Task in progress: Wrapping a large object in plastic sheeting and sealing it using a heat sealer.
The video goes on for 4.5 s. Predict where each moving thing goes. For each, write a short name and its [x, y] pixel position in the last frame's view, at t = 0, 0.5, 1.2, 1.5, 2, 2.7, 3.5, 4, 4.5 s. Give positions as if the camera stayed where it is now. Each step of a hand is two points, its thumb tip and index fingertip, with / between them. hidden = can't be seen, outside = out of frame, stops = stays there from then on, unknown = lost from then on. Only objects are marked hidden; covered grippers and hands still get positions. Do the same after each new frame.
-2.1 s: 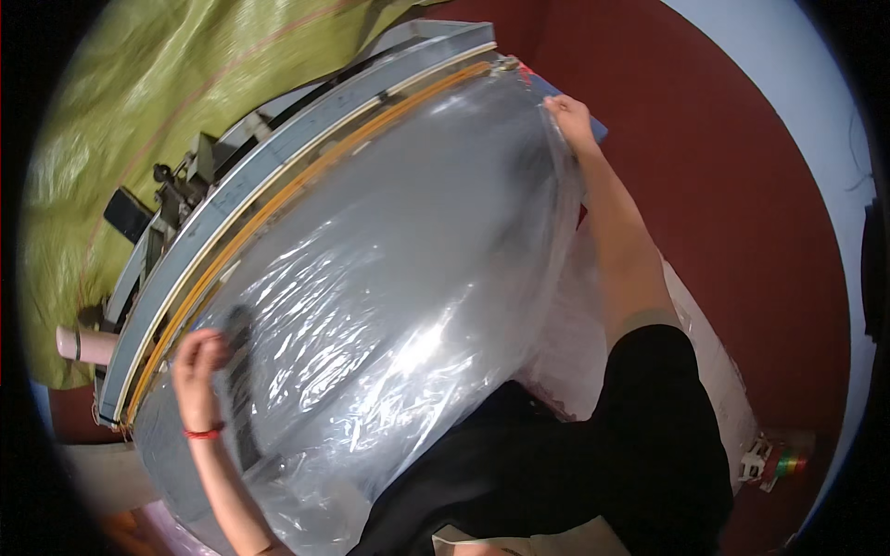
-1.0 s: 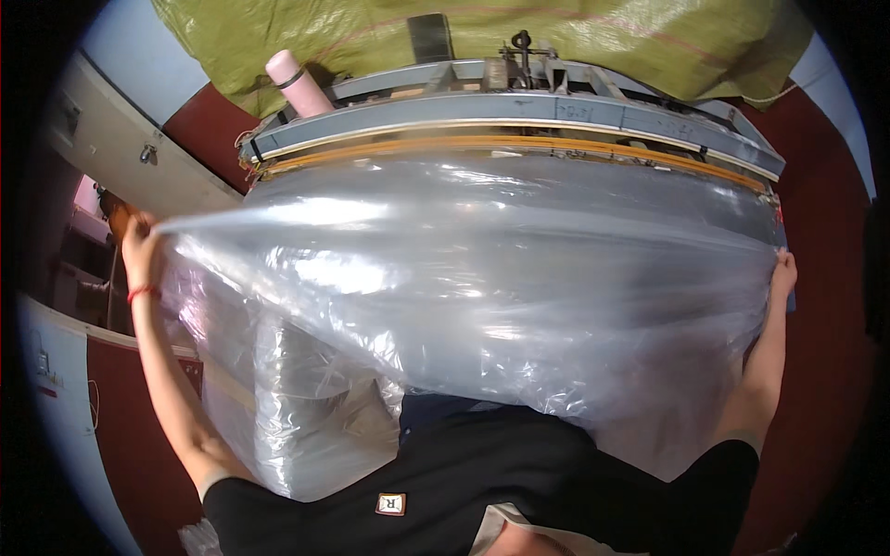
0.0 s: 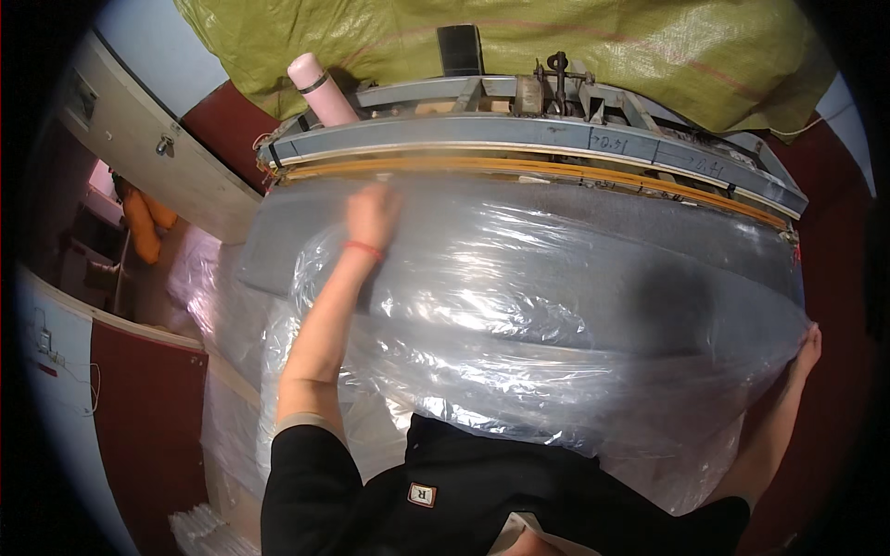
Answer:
clear plastic sheet: [508, 313] [559, 306] [570, 278] [566, 283] [524, 308] [522, 346] [523, 389] [417, 304] [470, 317]
left hand: [402, 198]/[392, 197] [344, 161]/[346, 163] [319, 165]/[319, 174] [310, 171]/[313, 171] [322, 218]/[324, 215] [369, 386]/[375, 386] [350, 409]/[359, 395] [175, 215]/[161, 211] [287, 218]/[275, 205]
right hand: [815, 326]/[809, 324] [830, 299]/[826, 293] [774, 219]/[776, 226] [788, 223]/[781, 226] [810, 252]/[815, 249] [668, 226]/[670, 228] [831, 345]/[829, 349] [809, 311]/[810, 317] [801, 303]/[805, 310]

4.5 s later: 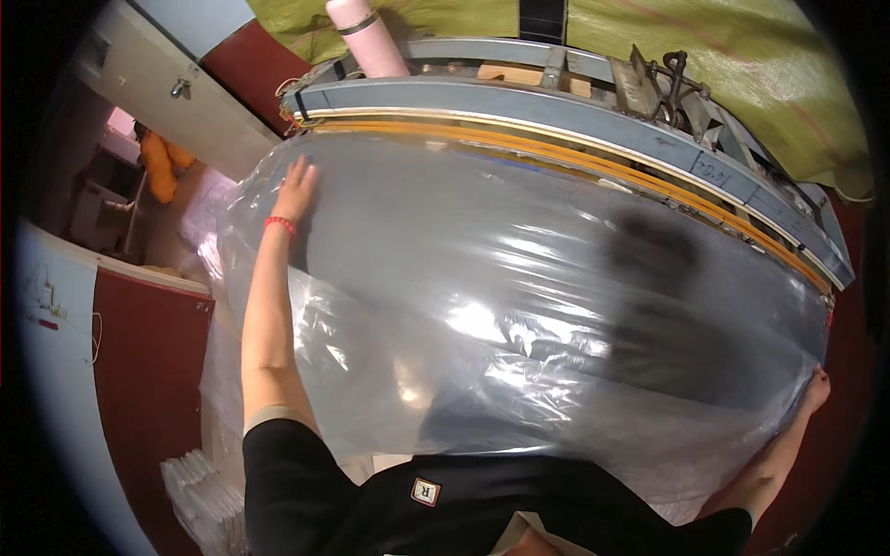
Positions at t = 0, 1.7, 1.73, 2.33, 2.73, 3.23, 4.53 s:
clear plastic sheet: [515, 320] [559, 443] [550, 443] [531, 349] [538, 348] [544, 342] [608, 316]
left hand: [317, 175]/[303, 158] [217, 383]/[214, 345] [197, 353]/[193, 315] [392, 315]/[401, 275] [381, 229]/[381, 209] [423, 199]/[416, 192] [356, 127]/[357, 124]
right hand: [820, 367]/[820, 374] [823, 363]/[825, 368] [823, 364]/[824, 369] [824, 360]/[824, 367] [824, 362]/[823, 368] [827, 398]/[823, 395] [830, 291]/[824, 293]

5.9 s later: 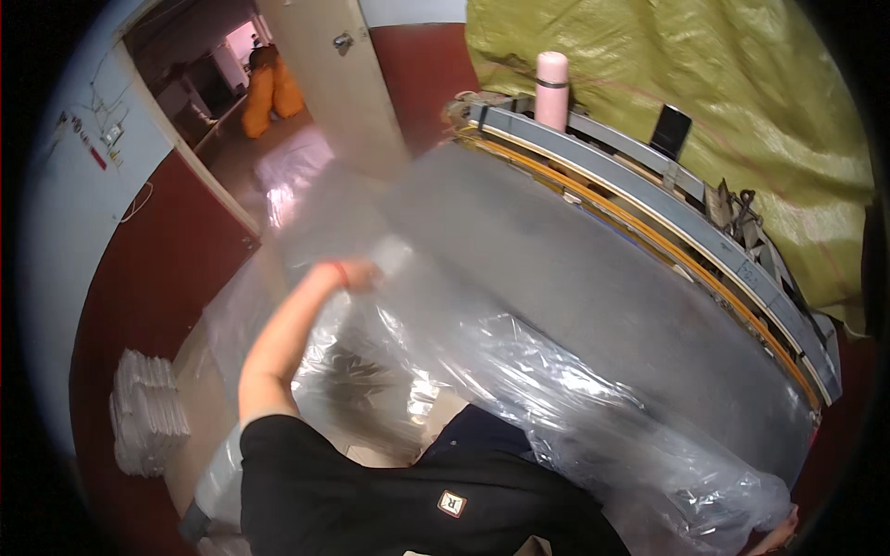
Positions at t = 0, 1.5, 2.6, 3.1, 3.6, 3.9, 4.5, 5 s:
clear plastic sheet: [528, 375] [665, 426] [632, 457] [587, 432] [596, 385] [593, 366] [598, 363] [638, 375]
left hand: [371, 294]/[380, 283] [688, 514]/[712, 497] [666, 486]/[678, 484] [483, 389]/[525, 375] [476, 272]/[470, 266] [522, 215]/[527, 196] [547, 213]/[540, 186] [528, 172]/[523, 179]
right hand: [797, 495]/[798, 493] [794, 475]/[790, 484] [796, 473]/[793, 483] [795, 476]/[792, 484] stops

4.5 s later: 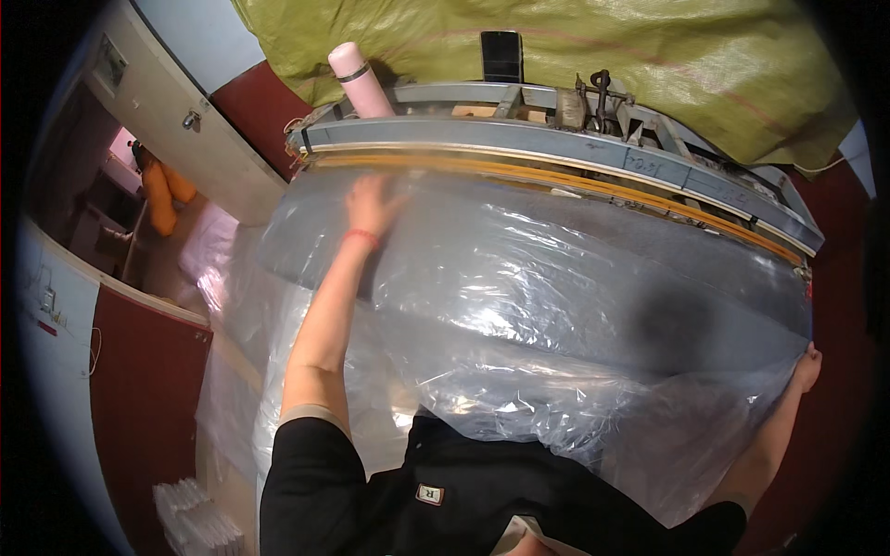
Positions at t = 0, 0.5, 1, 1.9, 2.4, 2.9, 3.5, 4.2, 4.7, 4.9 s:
clear plastic sheet: [521, 320] [563, 319] [584, 295] [578, 323] [520, 375] [481, 378] [456, 322] [576, 329] [631, 341] [640, 349]
left hand: [405, 199]/[389, 177] [369, 170]/[369, 179] [341, 160]/[340, 166] [363, 193]/[365, 202] [435, 257]/[432, 262] [449, 275]/[438, 277] [196, 220]/[190, 215] [326, 189]/[320, 185] [709, 433]/[712, 421] [660, 507]/[660, 504]
right hand: [813, 342]/[813, 352] [839, 325]/[831, 323] [794, 253]/[791, 260] [825, 341]/[823, 343] [555, 282]/[557, 230] [479, 271]/[470, 270] [797, 305]/[794, 305] [807, 330]/[808, 330] stops

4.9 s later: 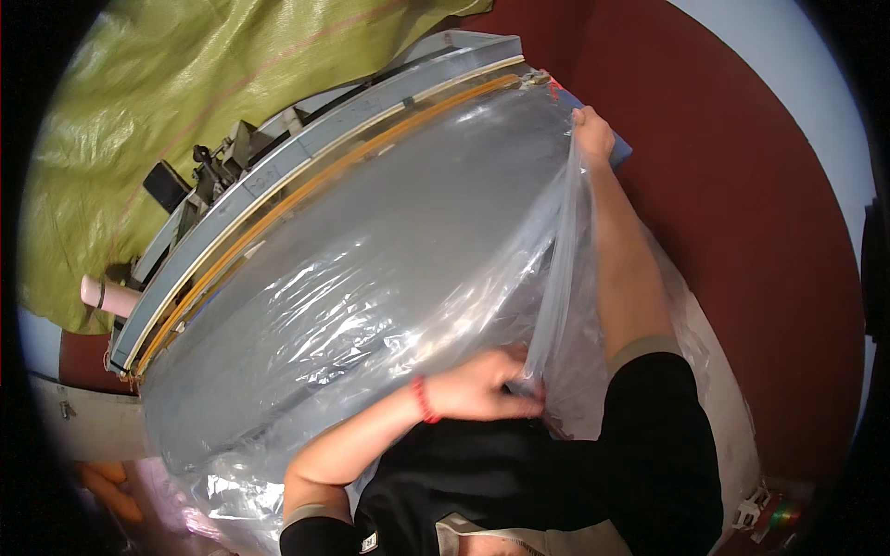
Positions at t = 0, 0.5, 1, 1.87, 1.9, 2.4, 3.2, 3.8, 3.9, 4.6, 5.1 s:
clear plastic sheet: [403, 299] [346, 406] [310, 374] [335, 369] [336, 369] [343, 326] [330, 322] [286, 379] [309, 380] [363, 369] [317, 382]
left hand: [538, 410]/[540, 404] [201, 523]/[185, 493] [137, 422]/[122, 402] [205, 350]/[196, 343] [205, 349]/[196, 342] [161, 347]/[166, 347] [156, 344]/[157, 343] [166, 436]/[164, 431] [191, 447]/[185, 440] [310, 473]/[311, 469] [150, 413]/[143, 413]
right hand: [579, 113]/[585, 117] [586, 112]/[592, 115] [592, 112]/[600, 115] [640, 107]/[630, 108] [644, 108]/[635, 109] [562, 79]/[563, 84] [521, 76]/[527, 76] [308, 234]/[320, 232] [384, 186]/[396, 184] [560, 135]/[570, 137] [561, 137]/[570, 141]

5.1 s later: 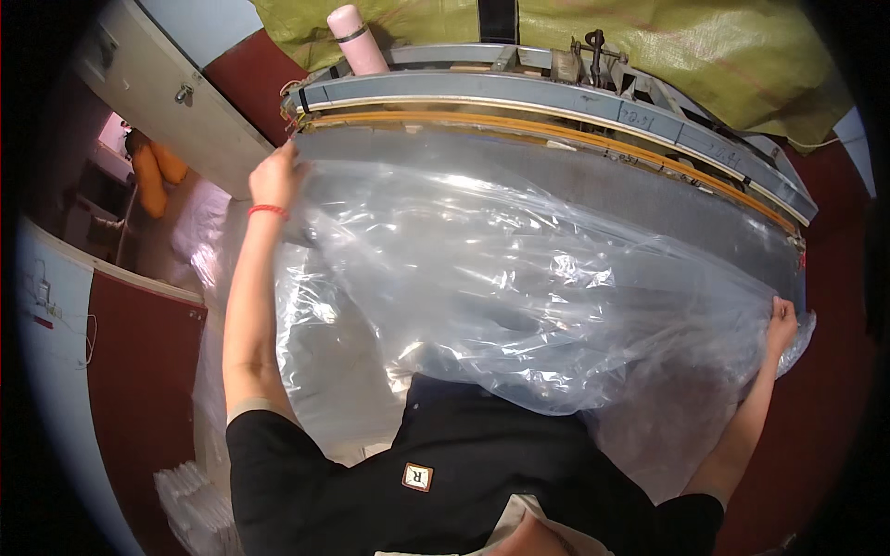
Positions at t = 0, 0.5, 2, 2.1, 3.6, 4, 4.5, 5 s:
clear plastic sheet: [521, 292] [528, 295] [576, 271] [573, 267] [551, 303] [529, 310] [555, 292] [511, 263]
left hand: [303, 164]/[295, 157] [391, 201]/[394, 187] [383, 113]/[387, 117] [377, 114]/[380, 118] [466, 190]/[480, 191] [488, 241]/[486, 216] [293, 295]/[295, 285] [323, 182]/[307, 164]
right hand: [779, 296]/[780, 304] [778, 301]/[779, 307] [796, 263]/[795, 264] [790, 251]/[791, 254] [771, 324]/[769, 325] [511, 204]/[504, 188] [804, 223]/[800, 220] [805, 306]/[805, 311]

